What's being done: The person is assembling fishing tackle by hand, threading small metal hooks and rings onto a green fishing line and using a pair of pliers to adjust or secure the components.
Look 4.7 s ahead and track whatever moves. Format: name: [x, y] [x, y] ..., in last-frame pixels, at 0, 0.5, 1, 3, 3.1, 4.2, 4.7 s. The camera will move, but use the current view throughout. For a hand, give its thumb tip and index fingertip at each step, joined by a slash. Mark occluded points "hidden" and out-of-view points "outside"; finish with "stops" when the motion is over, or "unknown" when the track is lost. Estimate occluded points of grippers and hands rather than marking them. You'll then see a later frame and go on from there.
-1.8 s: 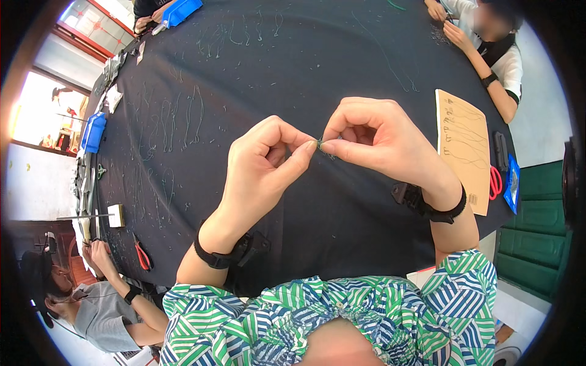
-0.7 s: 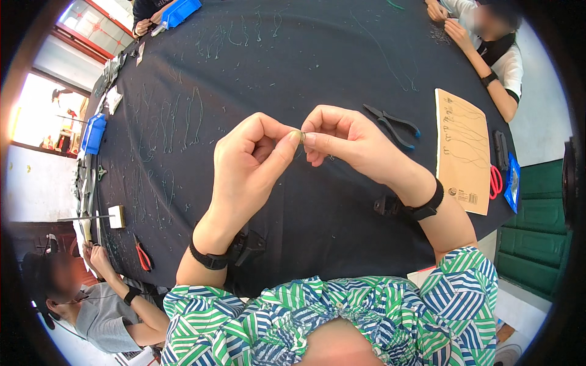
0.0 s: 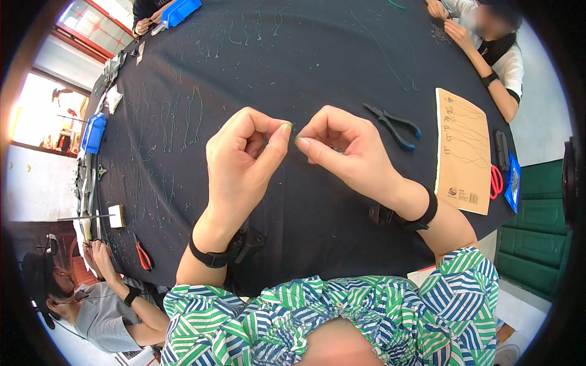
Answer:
green fishing line with metal clip: [294, 134] [307, 137] [296, 138] [306, 131] [308, 131] [310, 131] [299, 135]
left hand: [283, 129]/[279, 133] [298, 145]/[288, 146] [287, 132]/[282, 135] [294, 137]/[287, 137] [295, 138]/[288, 138] [299, 142]/[292, 141] [288, 129]/[286, 128]
right hand: [302, 145]/[307, 146] [318, 135]/[324, 125] [303, 147]/[305, 148] [316, 132]/[318, 123] [317, 128]/[318, 120] [317, 122]/[318, 117] [308, 151]/[315, 145]

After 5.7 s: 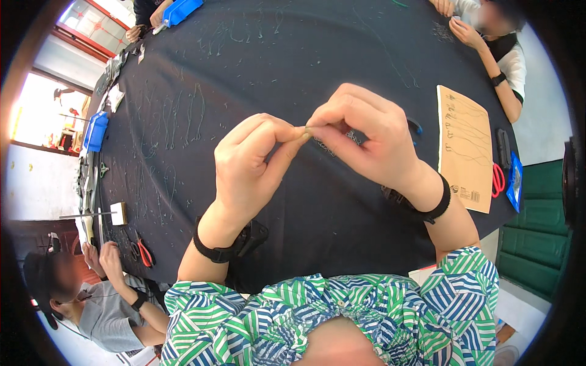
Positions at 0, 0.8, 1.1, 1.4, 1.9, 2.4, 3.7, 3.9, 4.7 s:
green fishing line with metal clip: [308, 131] [304, 129] [312, 131] [305, 128] [272, 135] [268, 111] [273, 114] [280, 115] [292, 92]
pliers with black and blue handles: [414, 127] [414, 127] [414, 127] [414, 127] [414, 127] [414, 127] [335, 116] [335, 117] [373, 82]
left hand: [299, 138]/[291, 137] [293, 127]/[290, 127] [305, 141]/[295, 141] [296, 129]/[290, 131] [246, 98]/[252, 97] [253, 105]/[258, 105] [266, 117]/[266, 116] [272, 119]/[271, 117] [266, 114]/[260, 116]
right hand: [318, 132]/[324, 125] [311, 144]/[316, 137] [316, 126]/[320, 119] [306, 139]/[303, 142] [298, 176]/[301, 176] [305, 151]/[296, 148] [357, 141]/[369, 124] [359, 144]/[371, 128] [388, 103]/[402, 96]

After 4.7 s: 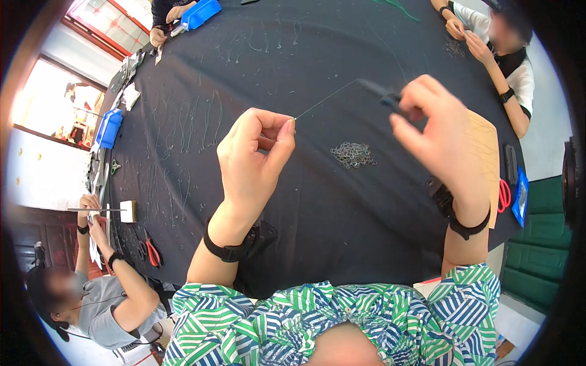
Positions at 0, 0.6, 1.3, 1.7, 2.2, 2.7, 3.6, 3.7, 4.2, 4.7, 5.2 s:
green fishing line with metal clip: [316, 104] [340, 93] [329, 125] [323, 141] [330, 147] [330, 147] [360, 98] [361, 99] [380, 110] [383, 128] [381, 127]
pliers with black and blue handles: [390, 98] [449, 77] [373, 130] [364, 129] stops
left hand: [290, 124]/[284, 125] [279, 121]/[277, 123] [296, 134]/[296, 133] [313, 146]/[311, 138] [319, 149]/[320, 141] [318, 149]/[320, 145] [330, 120]/[335, 120] [331, 121]/[337, 121] [358, 133]/[363, 136] [374, 141]/[373, 146] [357, 142]/[357, 144]
right hand: [405, 119]/[418, 113] [451, 88]/[463, 90] [381, 144]/[391, 137] [358, 135]/[359, 118] [340, 151]/[346, 152] [344, 155]/[349, 150] [399, 76]/[400, 83] [400, 81]/[403, 86] [414, 82]/[417, 83] [406, 104]/[418, 102] [406, 101]/[419, 98]

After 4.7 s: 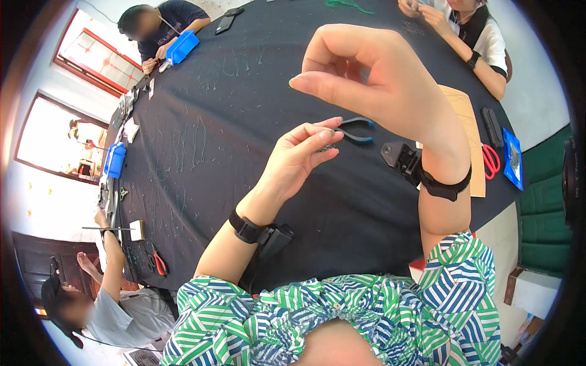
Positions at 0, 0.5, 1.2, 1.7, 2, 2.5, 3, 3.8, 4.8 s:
green fishing line with metal clip: [316, 114] [315, 114] [271, 140] [265, 141] [265, 139] [266, 139] [272, 155] [155, 187] hidden
left hand: [326, 131]/[327, 135] [309, 135]/[311, 137] [262, 143]/[262, 142] [256, 146]/[256, 139] [254, 144]/[259, 138] [256, 144]/[258, 134] [265, 163]/[259, 157] [139, 188]/[138, 190] [144, 224]/[148, 228]
right hand: [302, 85]/[319, 80] [308, 83]/[324, 77] [282, 143]/[271, 123] [280, 137]/[277, 131] [277, 138]/[271, 130] [278, 139]/[281, 133] [283, 153]/[282, 148] [297, 157]/[298, 154] [327, 130]/[331, 125]

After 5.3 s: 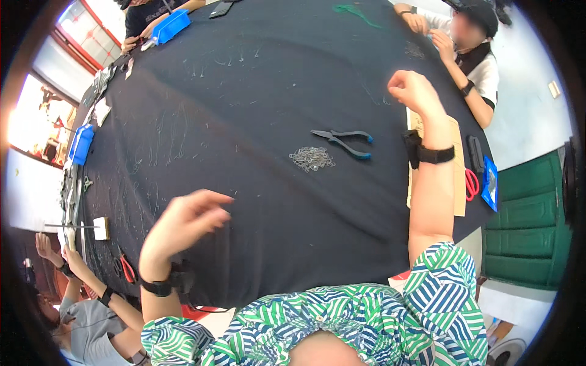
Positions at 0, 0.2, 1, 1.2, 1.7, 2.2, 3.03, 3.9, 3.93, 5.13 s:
green fishing line: [363, 78] [361, 79] [334, 109] [289, 215] [253, 174] [295, 168] [285, 157] [289, 161] [288, 161] [267, 143]
small metal clip: hidden hidden hidden hidden hidden hidden hidden [332, 154] [332, 154] [275, 138]
left hand: [222, 214]/[228, 202] [284, 239]/[291, 221] [283, 174]/[293, 139] [266, 197]/[289, 201] [200, 177]/[195, 164] [290, 164]/[291, 169] [283, 153]/[286, 160] [288, 158]/[289, 164] [288, 158]/[289, 164] [267, 146]/[266, 146]
right hand: [394, 89]/[395, 86] [382, 99]/[382, 96] [341, 110]/[344, 105] [310, 217]/[311, 209] [310, 161]/[311, 158] [309, 162]/[315, 159] [300, 152]/[302, 146] [338, 148]/[339, 145] [339, 148]/[338, 146] [279, 135]/[277, 141]

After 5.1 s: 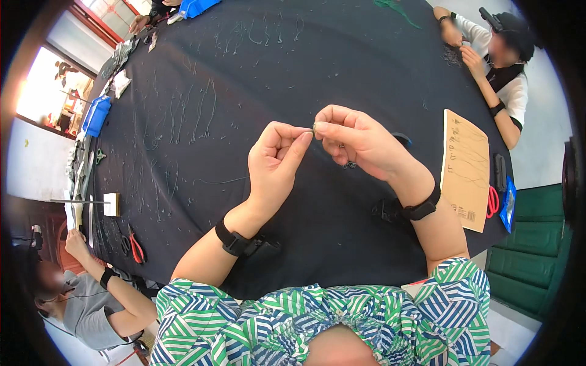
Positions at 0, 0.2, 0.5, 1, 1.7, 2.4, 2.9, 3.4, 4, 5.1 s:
green fishing line: [308, 133] [309, 132] [305, 130] [305, 126] [316, 136] [317, 141] [319, 142] [316, 141] [320, 141] [314, 102]
small metal clip: [316, 128] [315, 127] [311, 123] [306, 124] [316, 134] [317, 139] [320, 141] [317, 139] [321, 140] [318, 94]
left hand: [305, 135]/[304, 135] [305, 135]/[305, 135] [301, 131]/[299, 131] [298, 129]/[300, 131] [309, 134]/[314, 139] [311, 138]/[317, 147] [313, 140]/[318, 148] [310, 139]/[313, 148] [315, 141]/[316, 145] [306, 93]/[314, 99]
right hand: [321, 125]/[317, 132] [318, 124]/[315, 131] [317, 121]/[314, 129] [322, 129]/[325, 127] [331, 139]/[335, 135] [331, 143]/[332, 142] [331, 147]/[336, 140] [329, 144]/[331, 137] [335, 142]/[336, 139] [303, 169]/[282, 150]

